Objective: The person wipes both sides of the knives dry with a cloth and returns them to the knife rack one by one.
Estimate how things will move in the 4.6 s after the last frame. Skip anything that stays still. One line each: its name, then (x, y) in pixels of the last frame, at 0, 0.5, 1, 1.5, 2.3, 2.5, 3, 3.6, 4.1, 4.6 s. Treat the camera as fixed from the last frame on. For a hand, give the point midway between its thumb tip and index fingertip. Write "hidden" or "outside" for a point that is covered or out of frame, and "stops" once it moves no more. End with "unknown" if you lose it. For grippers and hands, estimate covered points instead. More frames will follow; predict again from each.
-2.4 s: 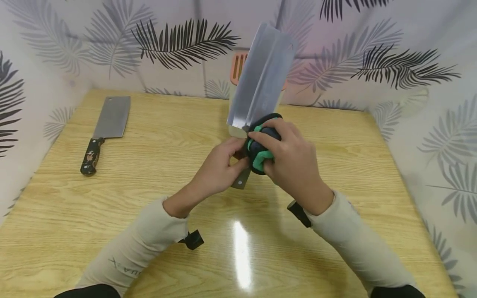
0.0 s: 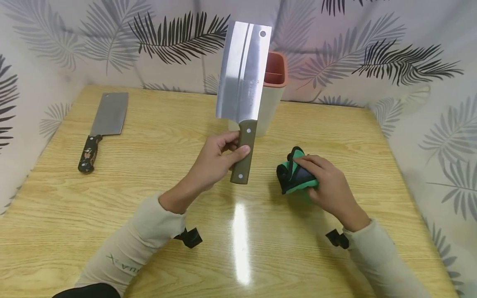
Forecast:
cleaver with olive-brown handle: (243, 94) (245, 91) (241, 90) (237, 84) (219, 83) (218, 81) (221, 76) (222, 64) (224, 60) (224, 57)
green and dark blue cloth: (296, 174) (302, 170) (302, 171) (304, 172) (302, 174) (304, 180) (311, 186) stops
left hand: (250, 144) (251, 140) (246, 134) (243, 127) (229, 110) (227, 107) (228, 101) (230, 85) (233, 64) (233, 62)
right hand: (301, 169) (305, 168) (304, 169) (304, 169) (301, 172) (294, 178) (291, 154) (280, 72) stops

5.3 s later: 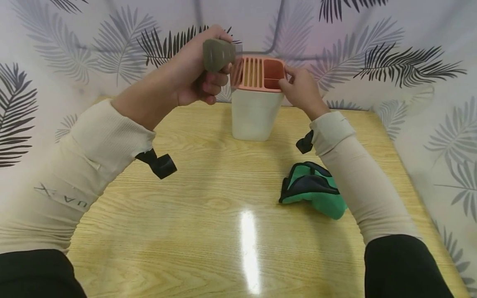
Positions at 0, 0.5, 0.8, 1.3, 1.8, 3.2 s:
cleaver with olive-brown handle: (224, 57) (233, 40) (234, 48) (233, 56) (242, 30) (239, 36)
left hand: (232, 63) (240, 49) (246, 56) (246, 52) (249, 34) (246, 14)

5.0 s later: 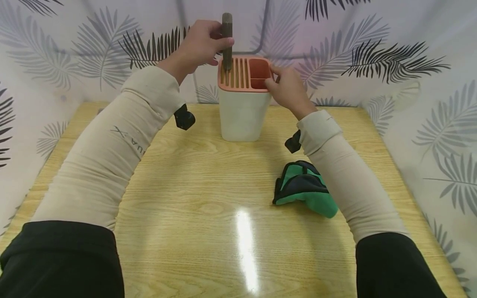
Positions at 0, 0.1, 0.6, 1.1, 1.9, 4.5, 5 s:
left hand: (234, 47) (234, 48) (234, 50) (233, 52) (202, 73) unknown
right hand: (268, 77) (268, 77) (268, 77) (267, 76) (264, 79) (287, 186) unknown

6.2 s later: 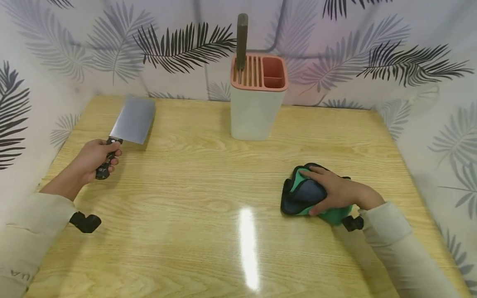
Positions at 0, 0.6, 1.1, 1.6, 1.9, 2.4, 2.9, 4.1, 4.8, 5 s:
cleaver with black patterned handle: (127, 132) (159, 122) (172, 116) (185, 116) (198, 123) (205, 123) (225, 119) (246, 126) (251, 93) (255, 109)
green and dark blue cloth: (312, 194) (313, 191) (310, 182) (284, 148) (270, 139) (229, 126) (232, 113) (260, 90) (253, 124) (264, 105)
left hand: (133, 145) (159, 139) (175, 136) (188, 139) (199, 148) (211, 155) (225, 155) (239, 153) (238, 142) (244, 145)
right hand: (299, 187) (299, 183) (300, 170) (281, 141) (272, 131) (233, 124) (224, 121) (260, 97) (255, 126) (266, 110)

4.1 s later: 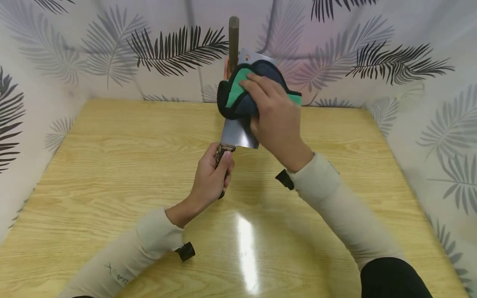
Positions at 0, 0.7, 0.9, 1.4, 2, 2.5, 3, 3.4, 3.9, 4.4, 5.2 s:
cleaver with black patterned handle: (240, 126) (244, 93) (248, 108) (252, 119) (244, 95) (248, 120) (244, 120) (250, 117) (245, 111) (241, 117) (249, 120)
green and dark blue cloth: (252, 90) (246, 123) (256, 104) (270, 84) (247, 124) (266, 79) (255, 95) (265, 78) (248, 110) (243, 121) (273, 84)
left hand: (234, 152) (232, 141) (238, 144) (241, 152) (233, 145) (238, 152) (232, 142) (235, 149) (232, 149) (235, 148) (240, 151)
right hand: (252, 97) (248, 125) (258, 109) (268, 93) (247, 125) (266, 86) (260, 103) (274, 87) (256, 113) (254, 121) (274, 82)

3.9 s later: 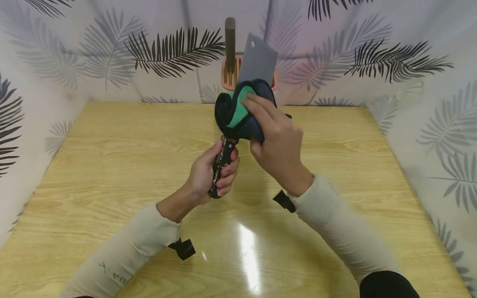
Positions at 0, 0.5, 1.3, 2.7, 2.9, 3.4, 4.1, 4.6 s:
cleaver with black patterned handle: (242, 112) (239, 118) (247, 121) (248, 88) (249, 86) (248, 110) (246, 93) (246, 103)
green and dark blue cloth: (245, 111) (241, 122) (271, 84) (243, 122) (244, 118) (249, 99) (240, 123) (236, 100)
left hand: (230, 150) (234, 149) (239, 152) (247, 157) (246, 159) (250, 155) (246, 156) (244, 151)
right hand: (254, 114) (252, 122) (271, 82) (243, 125) (235, 128) (245, 105) (235, 121) (235, 104)

